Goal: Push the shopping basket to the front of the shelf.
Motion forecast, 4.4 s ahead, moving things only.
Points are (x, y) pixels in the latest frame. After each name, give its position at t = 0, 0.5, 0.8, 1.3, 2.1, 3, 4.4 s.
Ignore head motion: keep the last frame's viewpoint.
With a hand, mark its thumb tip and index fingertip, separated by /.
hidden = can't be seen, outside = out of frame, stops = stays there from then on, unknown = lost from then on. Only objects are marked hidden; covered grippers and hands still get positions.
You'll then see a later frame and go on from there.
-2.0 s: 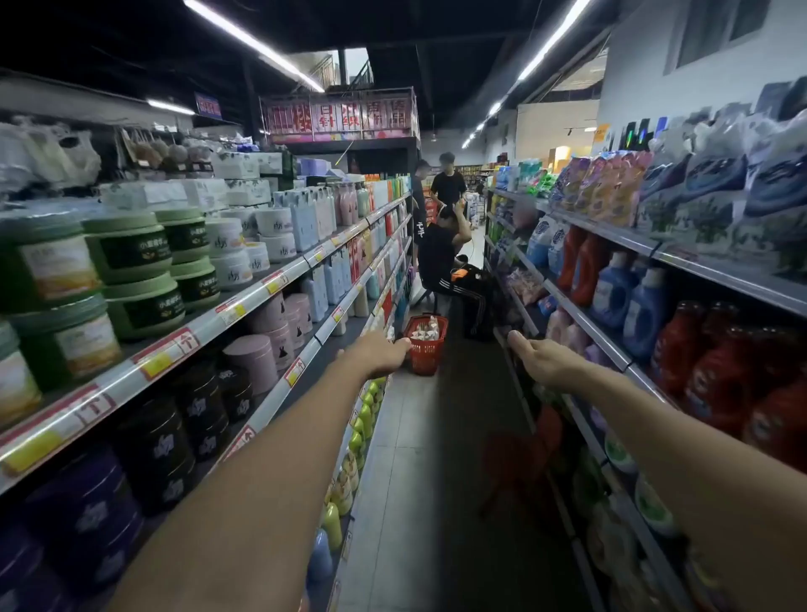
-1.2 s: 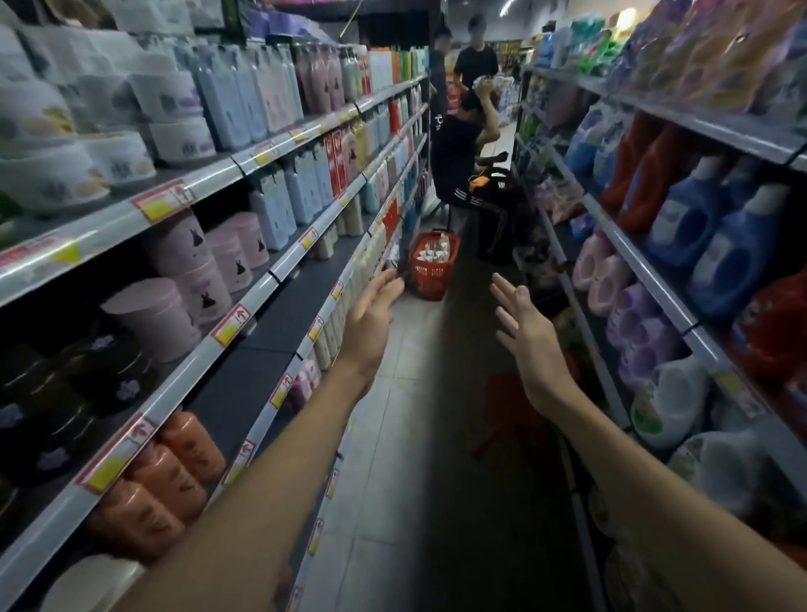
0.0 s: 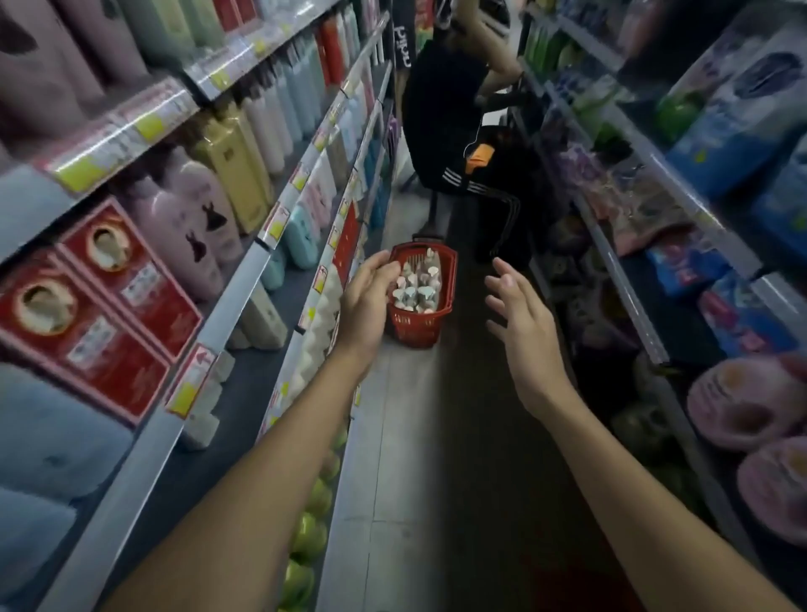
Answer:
red shopping basket: (419, 294) (419, 294) (419, 294) (419, 294) (423, 294) (441, 293) (491, 335)
left hand: (396, 268)/(395, 252) (394, 166)/(393, 163) (413, 173)/(411, 171) (423, 233)/(425, 230) (417, 249)/(422, 242) (417, 254)/(415, 255) (520, 285)/(523, 286)
right hand: (504, 279)/(494, 256) (449, 171)/(448, 164) (452, 179)/(450, 171) (446, 242)/(448, 243) (442, 310)/(445, 312) (488, 301)/(492, 311) (476, 378)/(471, 375)

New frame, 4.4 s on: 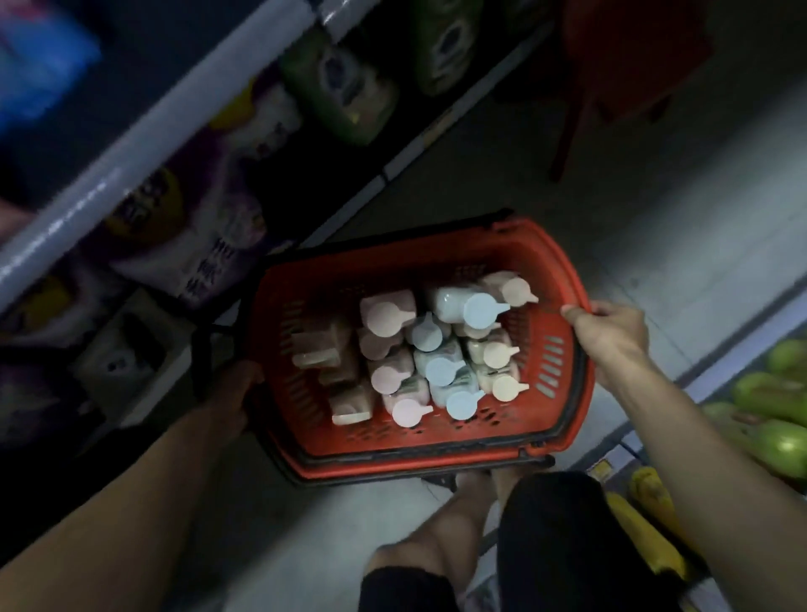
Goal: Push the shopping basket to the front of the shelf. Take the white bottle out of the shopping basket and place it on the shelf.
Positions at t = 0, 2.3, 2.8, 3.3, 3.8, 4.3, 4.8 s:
red shopping basket: (416, 353) hidden hidden outside outside stops

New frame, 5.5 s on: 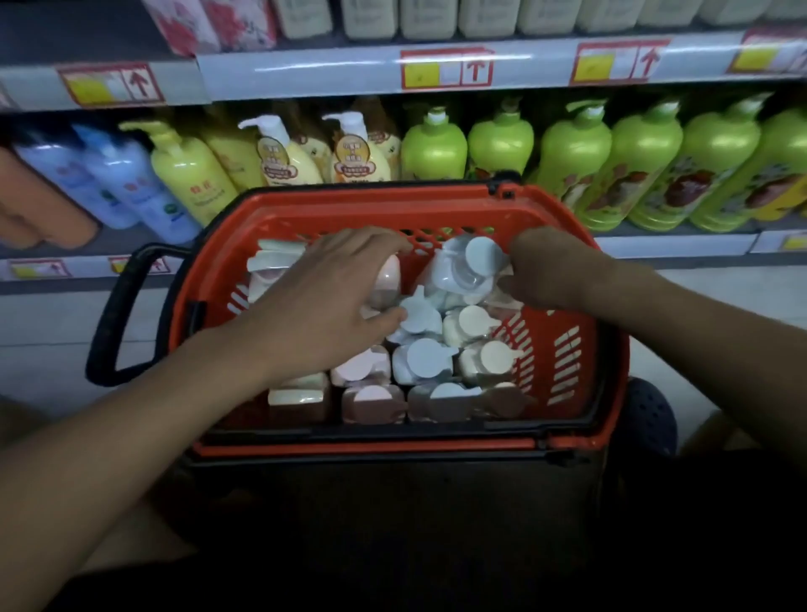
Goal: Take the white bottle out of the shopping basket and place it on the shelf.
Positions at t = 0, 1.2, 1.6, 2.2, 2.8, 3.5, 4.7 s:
white pump bottle: (460, 271) (428, 229) outside hidden hidden hidden outside
left hand: (407, 314)/(410, 245) (419, 285)/(384, 158) (441, 52)/outside unknown
right hand: (505, 278)/(516, 271) (392, 172)/(429, 137) unknown

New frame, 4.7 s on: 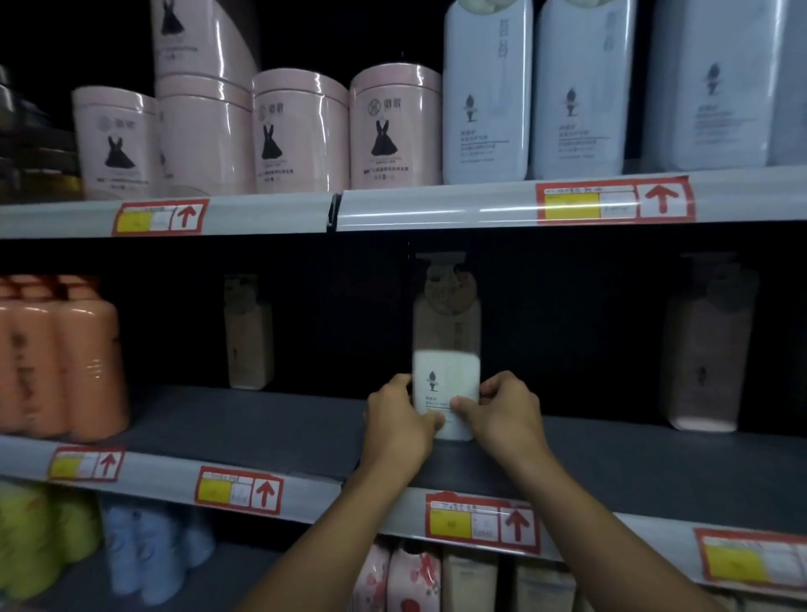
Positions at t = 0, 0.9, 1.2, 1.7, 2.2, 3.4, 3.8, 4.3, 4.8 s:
white pump bottle: (446, 353) (461, 562) (461, 562) (461, 562) (461, 562) (461, 562) (461, 562) (461, 562) hidden
white pump bottle: outside outside outside outside outside outside outside outside (455, 361)
left hand: (445, 417)/(425, 385) outside outside outside outside outside outside outside (448, 407)/(417, 350)
right hand: (454, 398)/(477, 392) outside outside outside outside outside outside outside (457, 399)/(482, 355)

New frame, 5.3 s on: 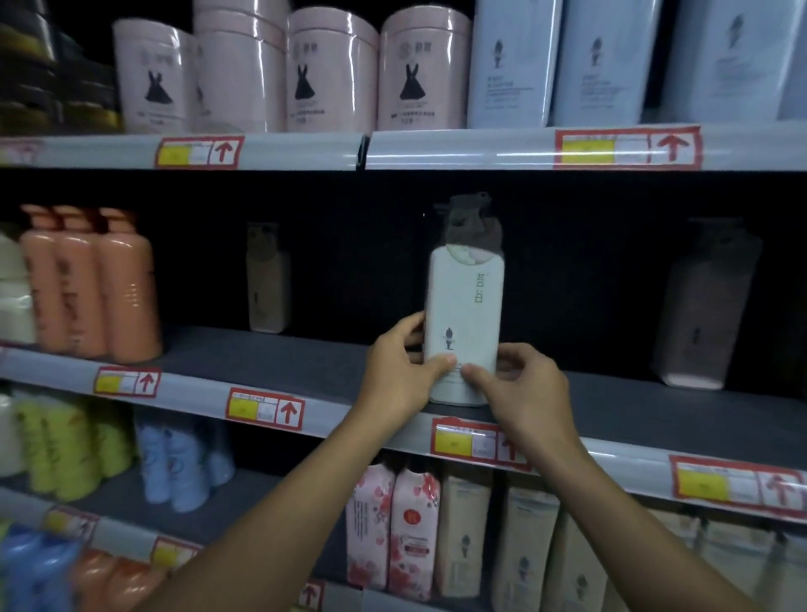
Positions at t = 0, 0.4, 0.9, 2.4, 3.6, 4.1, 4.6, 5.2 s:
white pump bottle: (463, 309) (448, 305) (451, 307) hidden hidden hidden hidden (438, 313)
left hand: (450, 354)/(427, 307) (436, 357)/(413, 310) (437, 356)/(418, 320) outside outside outside outside outside
right hand: (466, 360)/(491, 338) (452, 361)/(478, 348) (456, 360)/(480, 350) outside outside outside outside outside

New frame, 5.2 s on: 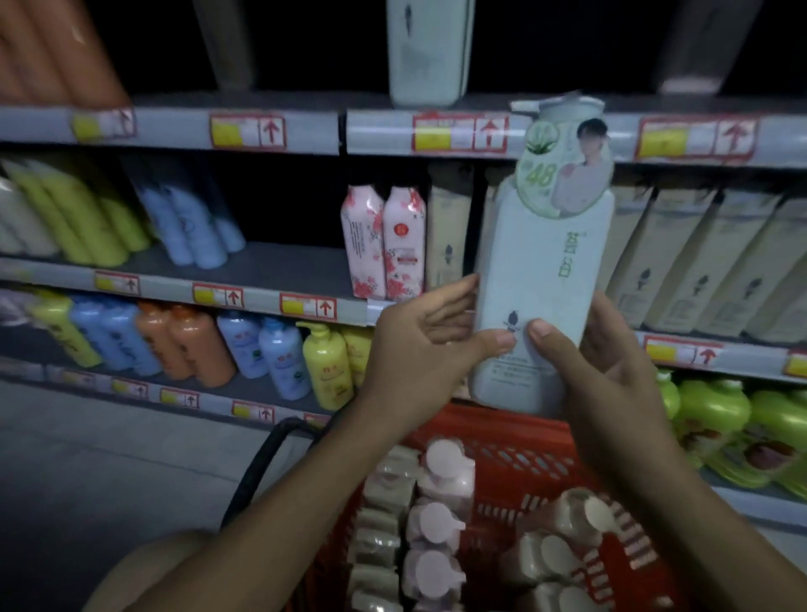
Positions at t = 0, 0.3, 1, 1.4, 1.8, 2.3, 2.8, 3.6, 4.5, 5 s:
white pump bottle: (542, 271) outside outside outside outside outside outside outside hidden hidden
left hand: (505, 338)/(470, 273) (580, 62)/outside (531, 14)/outside (536, 38)/outside (539, 52)/(542, 53) (539, 59)/(524, 74) (541, 56)/(530, 52) (559, 17)/(561, 3) (506, 485)/(521, 456) (484, 541)/(513, 512)
right hand: (541, 323)/(553, 279) (632, 23)/outside (549, 16)/outside (554, 23)/outside (568, 44)/(558, 21) (542, 79)/(521, 70) (536, 84)/(515, 51) (563, 35)/outside (542, 529)/(542, 518) outside

